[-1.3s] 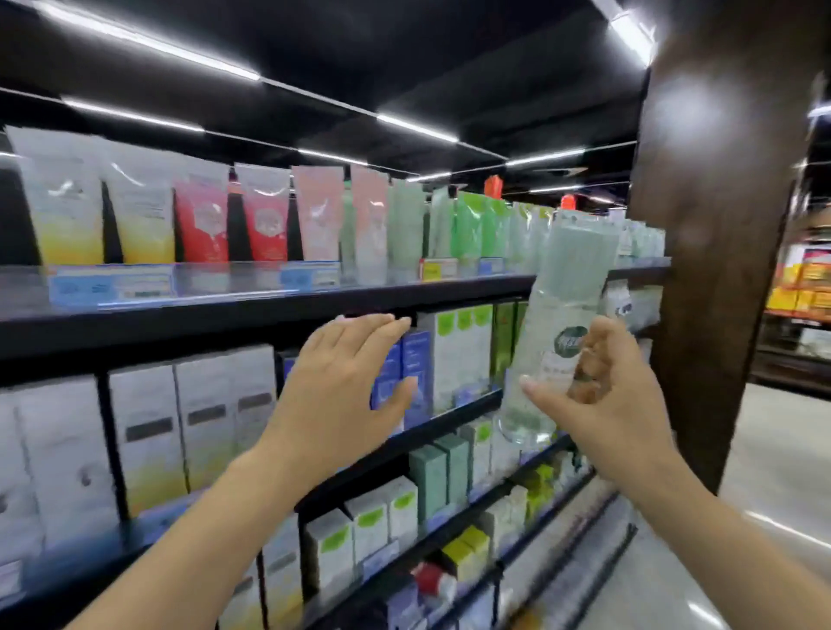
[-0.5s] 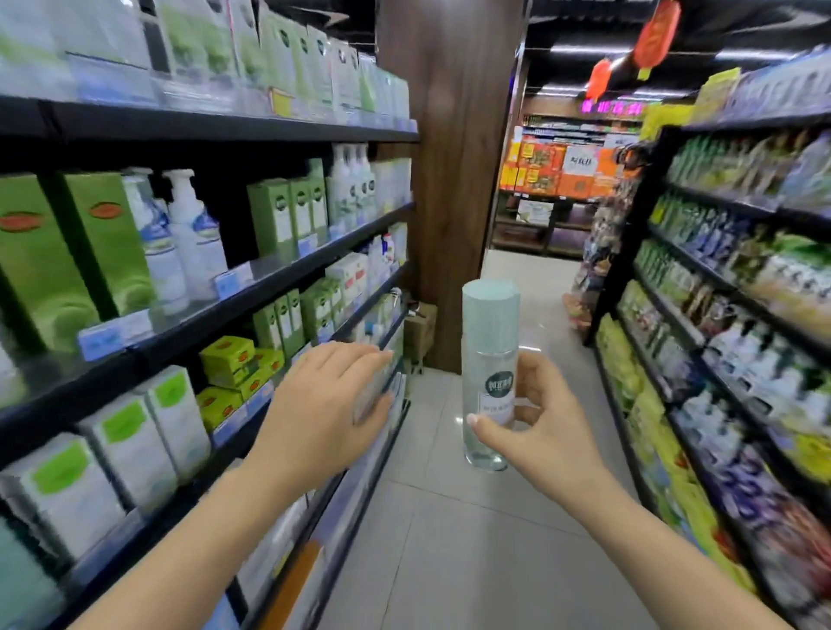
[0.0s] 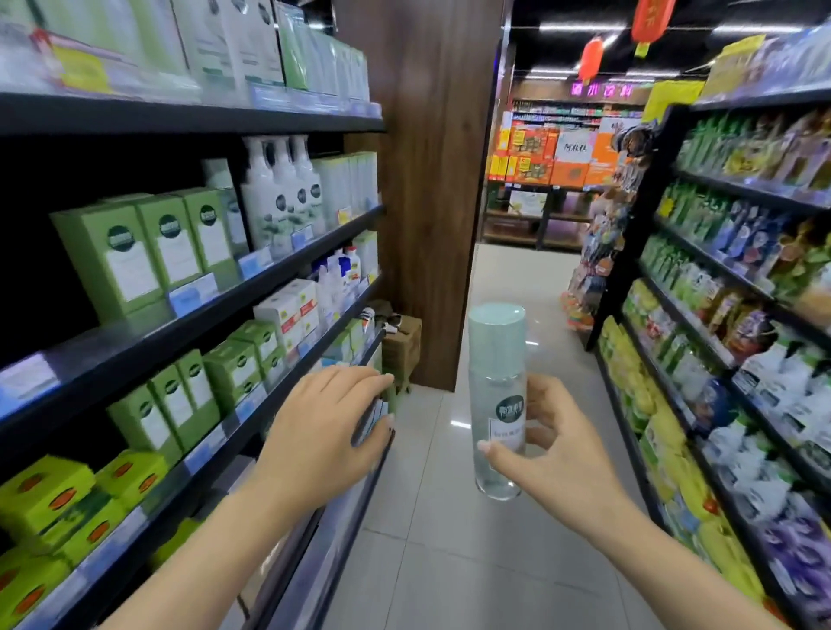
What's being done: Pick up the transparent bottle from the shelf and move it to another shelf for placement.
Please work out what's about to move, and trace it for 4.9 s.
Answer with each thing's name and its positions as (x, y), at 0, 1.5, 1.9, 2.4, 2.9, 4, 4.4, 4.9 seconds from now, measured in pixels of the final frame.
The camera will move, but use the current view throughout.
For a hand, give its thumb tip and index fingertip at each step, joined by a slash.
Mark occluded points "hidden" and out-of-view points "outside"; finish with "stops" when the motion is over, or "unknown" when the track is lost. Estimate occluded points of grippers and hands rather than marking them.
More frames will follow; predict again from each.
transparent bottle with pale green cap: (499, 400) (448, 207) (427, 195) (400, 194) (362, 203) (260, 186) (251, 192) (233, 210)
left hand: (389, 415)/(388, 383) (420, 234)/(412, 229) (405, 230)/(391, 225) (397, 233)/(380, 226) (335, 253)/(309, 249) (222, 285)/(203, 273) (224, 288)/(206, 277) (228, 291)/(208, 279)
right hand: (479, 444)/(500, 381) (446, 224)/(449, 200) (430, 212)/(428, 188) (408, 215)/(404, 188) (371, 227)/(367, 195) (266, 213)/(263, 184) (256, 219)/(253, 190) (238, 236)/(234, 215)

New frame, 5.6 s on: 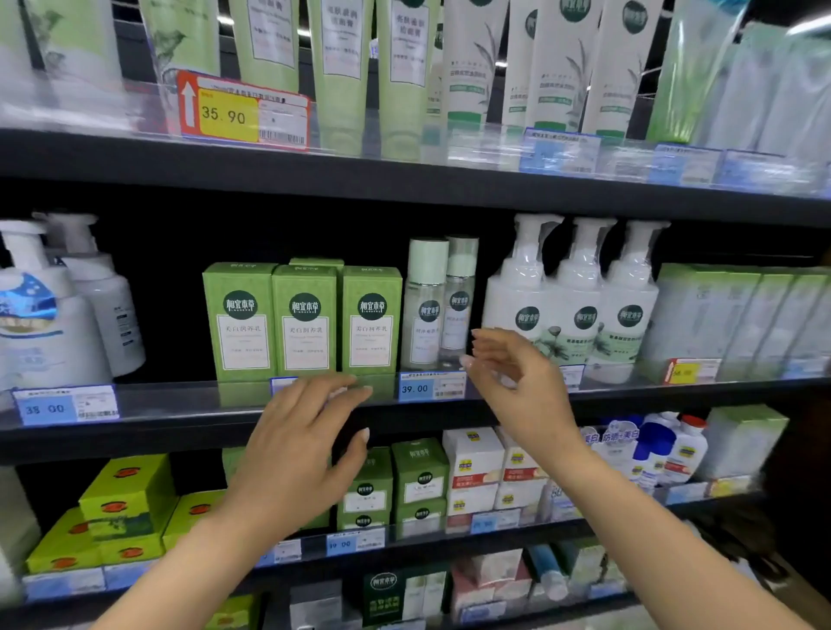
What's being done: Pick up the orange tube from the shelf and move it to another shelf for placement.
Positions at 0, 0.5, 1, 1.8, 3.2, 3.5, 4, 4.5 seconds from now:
silver tube with orange label: (683, 539) (683, 539) (683, 539) (683, 539) (690, 543) (754, 598) outside hidden
left hand: (364, 432)/(365, 393) (575, 492)/(578, 462) (683, 574)/(666, 546) outside/(672, 600) outside outside outside unknown
right hand: (464, 358)/(469, 330) (671, 484)/(666, 463) (794, 593)/(785, 564) outside/(771, 597) (715, 571)/(689, 538) (779, 629)/(746, 587) outside unknown

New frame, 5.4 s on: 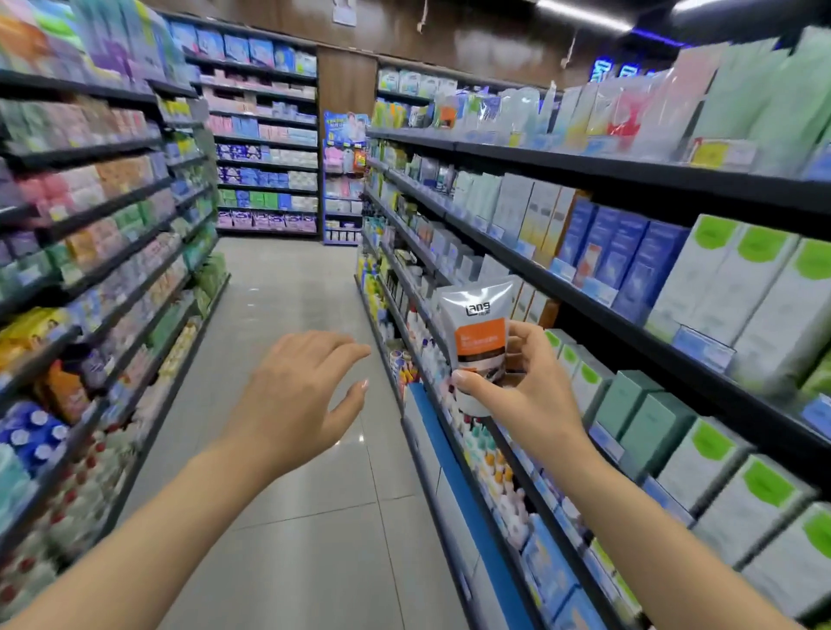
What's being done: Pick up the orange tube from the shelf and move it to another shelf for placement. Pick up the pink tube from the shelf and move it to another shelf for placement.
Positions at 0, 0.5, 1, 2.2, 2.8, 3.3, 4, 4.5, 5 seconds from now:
silver tube with orange label: (478, 340) (399, 239) (380, 206) (411, 187) (442, 174) (447, 182) (447, 185) (439, 181) hidden
left hand: (361, 380)/(360, 351) (335, 267)/(338, 255) (333, 231)/(333, 225) (384, 196)/(389, 194) (431, 195)/(438, 191) (433, 198)/(439, 196) (431, 198)/(439, 196) (417, 196)/(426, 192) (356, 222)/(366, 225)
right hand: (453, 375)/(485, 332) (381, 255)/(402, 233) (370, 217)/(382, 201) (404, 195)/(413, 184) (436, 182)/(447, 171) (444, 191)/(453, 181) (444, 195)/(452, 189) (420, 198)/(432, 193) (345, 222)/(353, 222)

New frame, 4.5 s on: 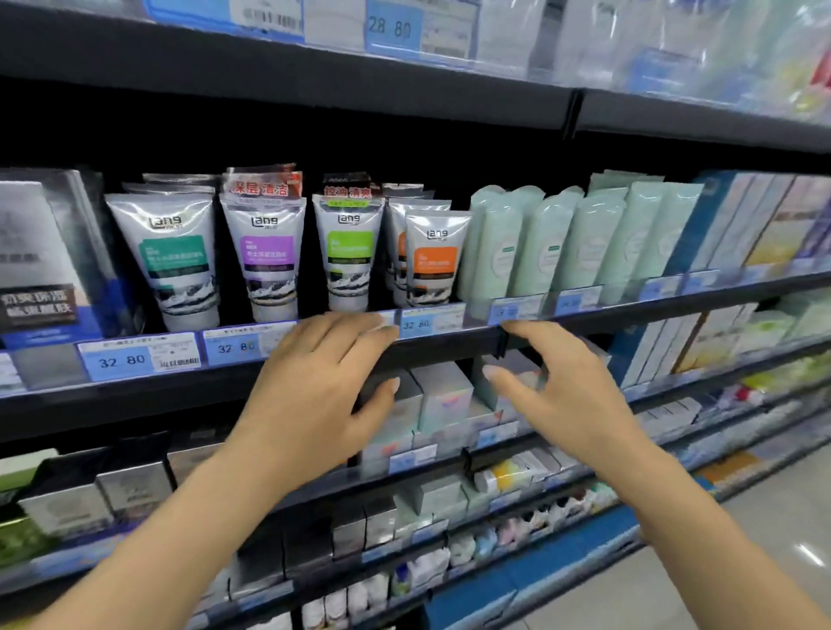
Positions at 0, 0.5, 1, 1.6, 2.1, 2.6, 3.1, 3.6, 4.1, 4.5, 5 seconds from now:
pink tube with white cap: hidden (737, 390) (737, 390) (737, 390) (737, 390) (737, 390) (737, 390) (737, 390) (736, 388) (796, 389) outside
left hand: (387, 379)/(384, 331) outside outside outside outside outside/(808, 415) (820, 410)/(789, 406) outside/(803, 449) (829, 458)/(800, 462) (825, 412)/(792, 405) outside
right hand: (485, 365)/(497, 315) outside outside outside outside outside outside/(815, 391) (795, 410)/(776, 396) (753, 396)/(755, 400) (823, 401)/(828, 404) outside

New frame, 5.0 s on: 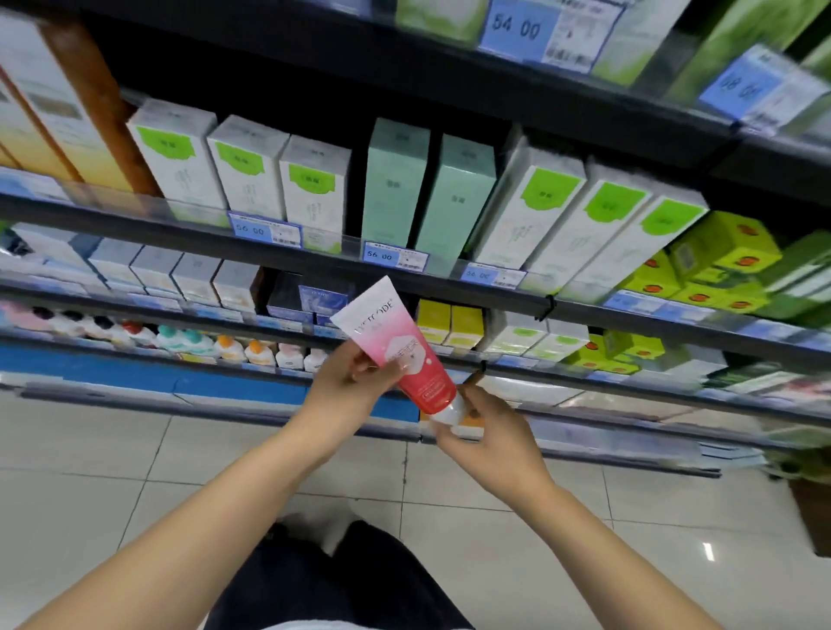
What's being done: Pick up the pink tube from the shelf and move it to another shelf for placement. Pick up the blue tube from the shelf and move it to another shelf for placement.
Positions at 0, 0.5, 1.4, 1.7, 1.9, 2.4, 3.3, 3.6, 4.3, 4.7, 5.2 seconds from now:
pink tube with white cap: (403, 351) outside hidden hidden hidden hidden hidden hidden hidden hidden hidden
left hand: (407, 360)/(402, 348) outside unknown
right hand: (431, 424)/(439, 402) outside unknown

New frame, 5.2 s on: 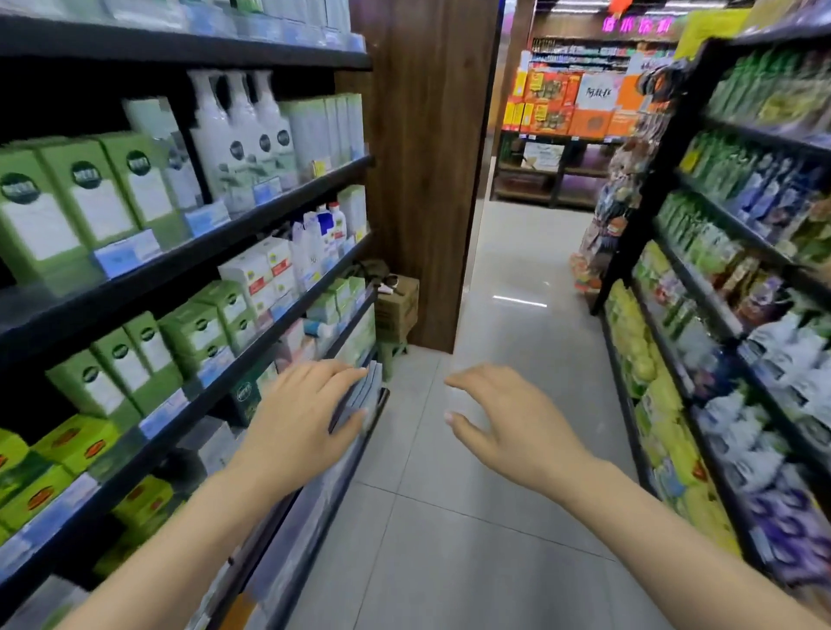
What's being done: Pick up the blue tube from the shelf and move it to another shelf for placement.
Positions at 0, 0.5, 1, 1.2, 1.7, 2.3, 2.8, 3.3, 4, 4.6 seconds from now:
blue and white tube: (316, 329) (316, 329) (316, 329) (316, 329) (316, 329) (316, 329) (313, 329) (359, 315) (397, 343) (423, 276)
left hand: (360, 410)/(359, 378) (408, 345)/(394, 339) (375, 316)/(360, 316) (362, 314)/(348, 318) (354, 317)/(343, 325) (334, 328)/(320, 329) (339, 347)/(324, 336) (357, 309)/(352, 322) (414, 336)/(397, 341) (535, 376)/(498, 399)
right hand: (447, 413)/(446, 383) (472, 323)/(462, 310) (415, 299)/(405, 291) (397, 297)/(387, 291) (368, 299)/(355, 300) (339, 320)/(337, 324) (323, 327)/(331, 336) (377, 308)/(385, 313) (420, 340)/(399, 340) (484, 299)/(456, 267)

